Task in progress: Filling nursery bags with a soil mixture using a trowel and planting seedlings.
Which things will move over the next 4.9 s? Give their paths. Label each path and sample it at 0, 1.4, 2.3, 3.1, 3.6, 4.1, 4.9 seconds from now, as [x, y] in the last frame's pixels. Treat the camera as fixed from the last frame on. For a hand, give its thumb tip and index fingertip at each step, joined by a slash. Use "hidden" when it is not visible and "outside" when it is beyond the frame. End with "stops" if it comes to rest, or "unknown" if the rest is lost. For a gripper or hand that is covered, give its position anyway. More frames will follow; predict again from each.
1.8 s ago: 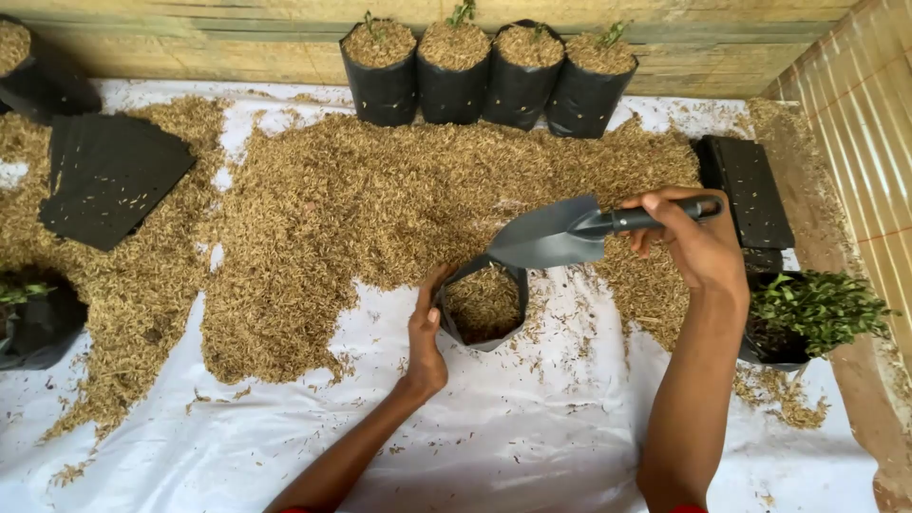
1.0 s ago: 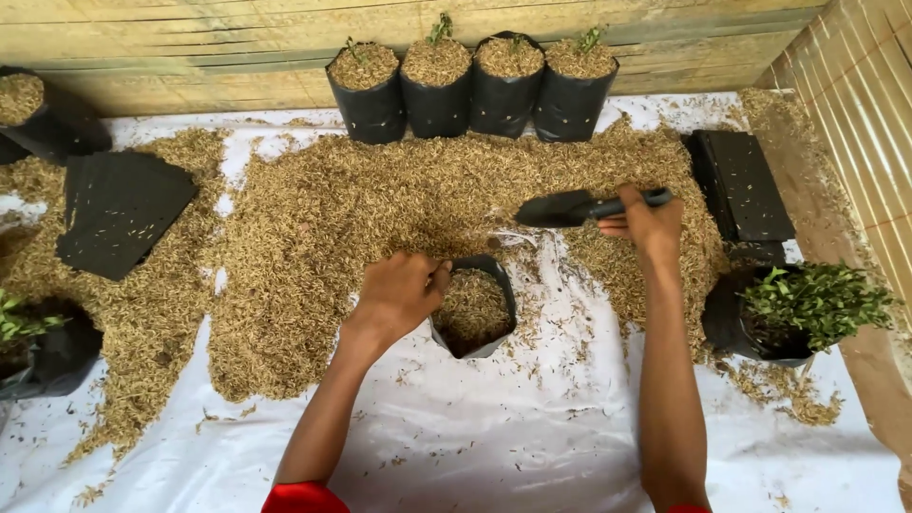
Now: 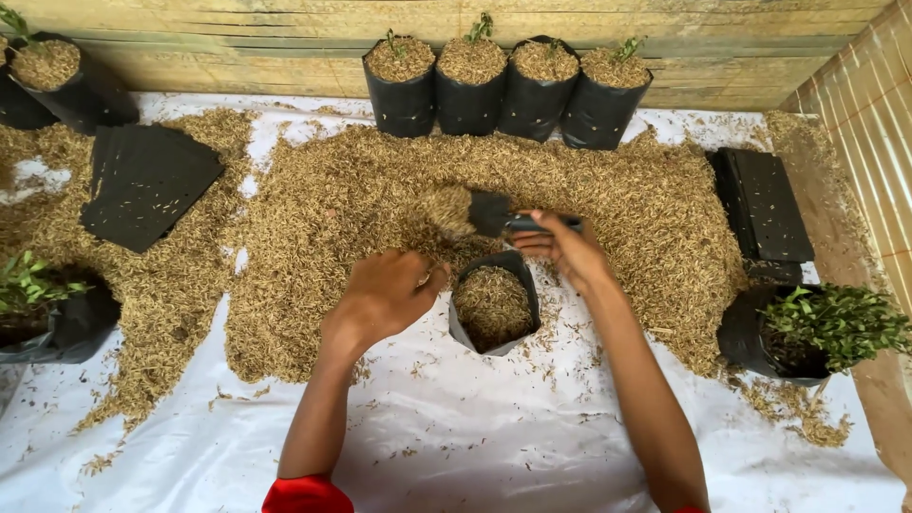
black garden trowel: [503, 217] [595, 271] [540, 293] [547, 306] [550, 308] [539, 316] [543, 293]
left hand: [437, 281]/[420, 292] [454, 257]/[505, 256] [464, 254]/[499, 253] [459, 259]/[497, 268] [459, 260]/[493, 270] stops
right hand: [533, 213]/[527, 213] [631, 249]/[628, 249] [547, 285]/[549, 295] [559, 308]/[562, 305] [557, 322]/[556, 297] [545, 329]/[551, 321] [551, 284]/[559, 289]

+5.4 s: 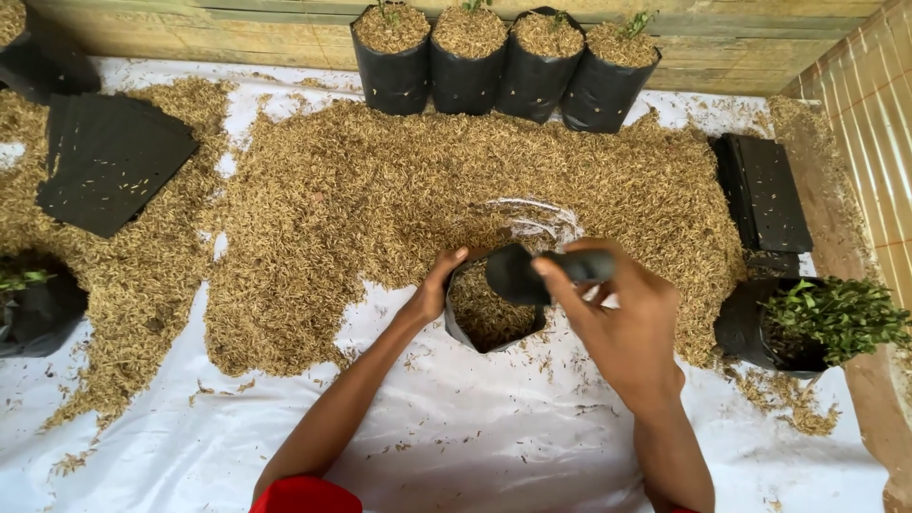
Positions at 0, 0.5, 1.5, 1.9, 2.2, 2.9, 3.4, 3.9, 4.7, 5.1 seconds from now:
black garden trowel: [542, 272] [533, 269] [524, 289] [525, 304] [535, 271] [525, 279] [532, 276] [544, 271] [530, 252] [534, 252]
left hand: [462, 248]/[498, 254] [457, 245]/[497, 251] [455, 244]/[510, 247] [457, 247]/[508, 248] [458, 240]/[507, 244] [459, 242]/[511, 245] [459, 242]/[512, 244] [459, 241]/[509, 244] [464, 243]/[501, 237] [463, 240]/[493, 235]
right hand: [545, 268]/[568, 249] [547, 279]/[558, 246] [542, 314]/[551, 277] [552, 320]/[544, 290] [578, 248]/[565, 237] [563, 248]/[549, 242] [569, 249]/[554, 242] [586, 244]/[572, 237] [574, 221]/[562, 217] [576, 222]/[565, 214]

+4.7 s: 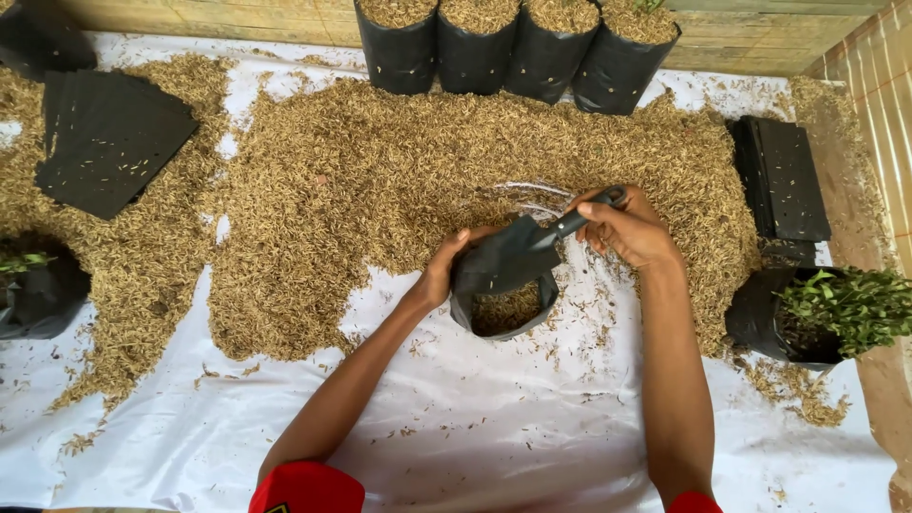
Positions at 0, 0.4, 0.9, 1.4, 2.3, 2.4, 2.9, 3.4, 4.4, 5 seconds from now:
black garden trowel: [539, 239] [543, 239] [621, 207] [675, 216] [473, 214] [478, 207] [581, 198] [602, 225] [593, 252] [583, 246]
left hand: [472, 229]/[510, 224] [471, 226]/[501, 221] [490, 261]/[511, 235] [492, 243]/[507, 234] [405, 217]/[391, 176] [406, 217]/[396, 172] [446, 256]/[450, 222] [434, 219]/[474, 194] [460, 234]/[509, 209] [454, 240]/[510, 229]
right hand: [586, 208]/[573, 203] [588, 209]/[576, 201] [674, 223]/[677, 192] [718, 196]/[712, 208] [507, 186]/[512, 189] [513, 187]/[512, 187] [646, 177]/[632, 179] [671, 196]/[653, 196] [648, 220]/[632, 215] [622, 244]/[611, 225]

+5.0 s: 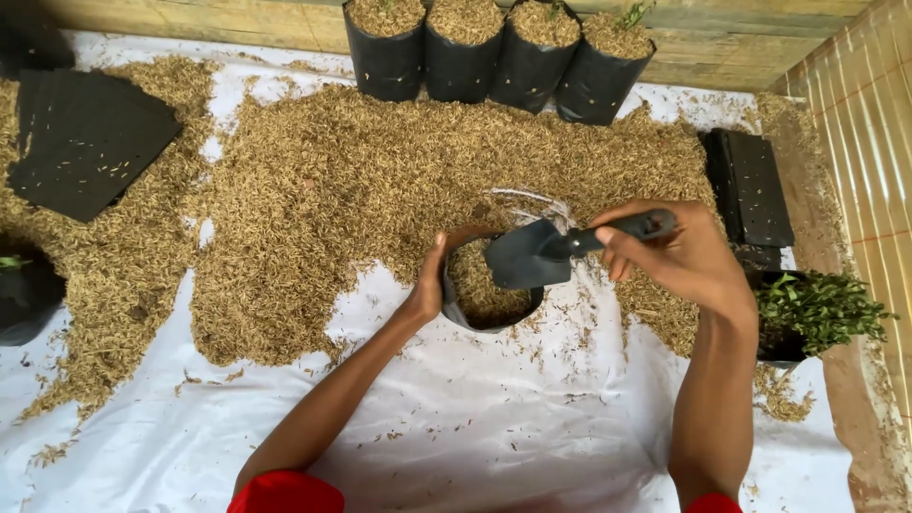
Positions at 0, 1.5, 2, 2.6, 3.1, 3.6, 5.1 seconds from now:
black garden trowel: [567, 247] [550, 228] [550, 221] [537, 229] [534, 230] [526, 236] [534, 250]
left hand: [442, 240]/[495, 231] [444, 228]/[484, 220] [443, 227]/[492, 222] [442, 229]/[482, 212] stops
right hand: [603, 245]/[594, 227] [604, 215]/[585, 195] [600, 196]/[584, 185] [580, 199]/[565, 194] [574, 198]/[559, 194] [564, 198]/[550, 196] [580, 219]/[562, 210]

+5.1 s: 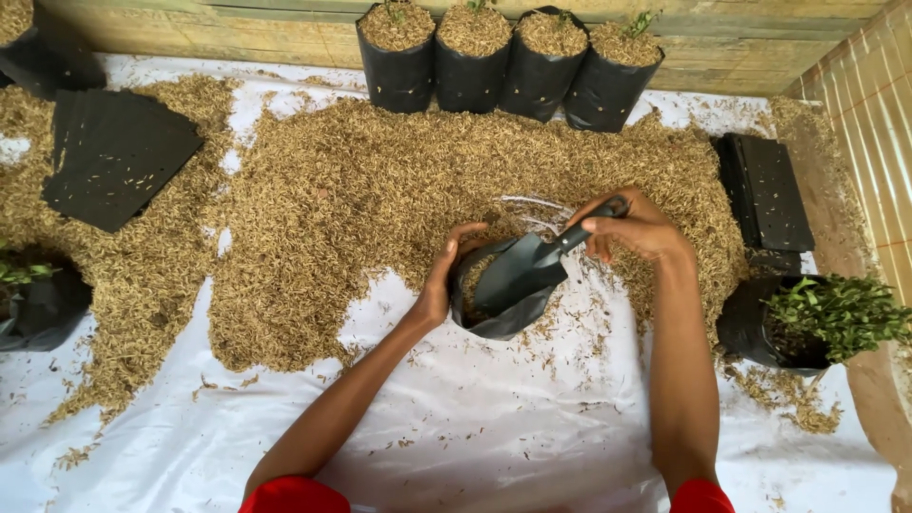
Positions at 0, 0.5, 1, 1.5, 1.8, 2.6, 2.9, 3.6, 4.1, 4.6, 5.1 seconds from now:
black garden trowel: [544, 256] [631, 199] [554, 185] [510, 184] [552, 171] [576, 168] [571, 182] [553, 216] [562, 221] [546, 235] [546, 225]
open black nursery bag: [503, 291] [503, 287] [504, 289] [504, 286] [502, 290] [487, 277] [481, 268] [490, 270] [500, 273] stops
left hand: [453, 238]/[489, 221] [455, 239]/[487, 222] [457, 241]/[484, 219] [467, 245]/[494, 223] [484, 250]/[510, 236] [470, 241]/[460, 262] [424, 205]/[478, 203] [441, 221]/[476, 208] [442, 238]/[482, 214] [442, 234]/[482, 209] [442, 239]/[478, 216]
right hand: [590, 225]/[572, 217] [675, 178]/[671, 183] [593, 178]/[593, 179] [557, 177]/[547, 171] [611, 161]/[596, 159] [643, 157]/[625, 151] [636, 168]/[619, 158] [608, 189]/[590, 181] [609, 195]/[595, 190] [587, 208]/[574, 203] [592, 192]/[580, 190]

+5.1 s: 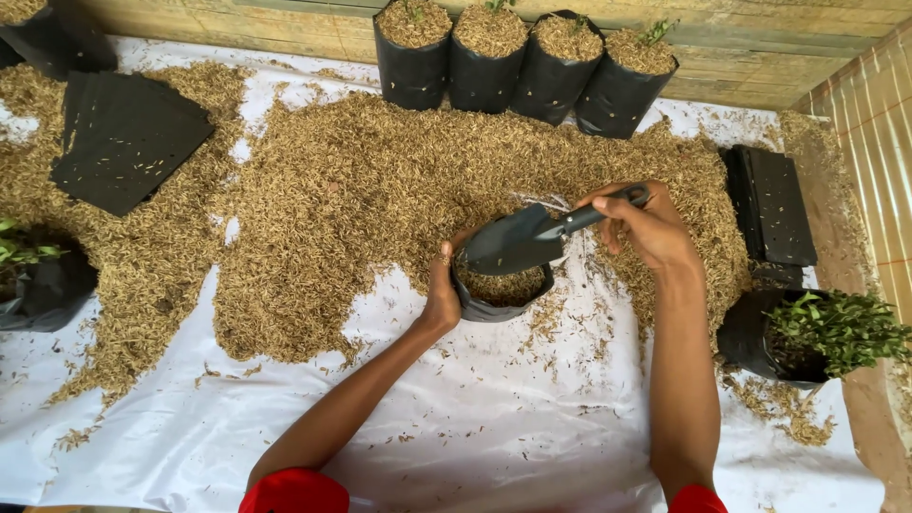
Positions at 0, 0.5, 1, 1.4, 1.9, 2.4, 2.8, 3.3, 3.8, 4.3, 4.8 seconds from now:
black garden trowel: [551, 231] [558, 234] [569, 229] [660, 195] [506, 187] [541, 178] [598, 198] [597, 221] [587, 229] [569, 221] [557, 217]
open black nursery bag: [502, 275] [499, 273] [493, 283] [493, 302] [494, 307] [498, 290] [506, 266] [512, 268] [509, 262] [509, 266] [504, 268]
left hand: [447, 240]/[484, 219] [452, 237]/[487, 217] [444, 242]/[480, 228] [438, 279]/[463, 260] [447, 339]/[459, 266] [488, 340]/[467, 247] [524, 311]/[464, 237] [480, 245]/[468, 244] [470, 239]/[454, 252] stops
right hand: [599, 201]/[587, 197] [605, 205]/[594, 198] [618, 207]/[603, 196] [705, 189]/[697, 188] [538, 193]/[535, 185] [595, 176]/[586, 172] [664, 182]/[649, 192] [659, 190]/[647, 206] [644, 196]/[636, 212] [619, 194]/[606, 194] [608, 194]/[595, 190]

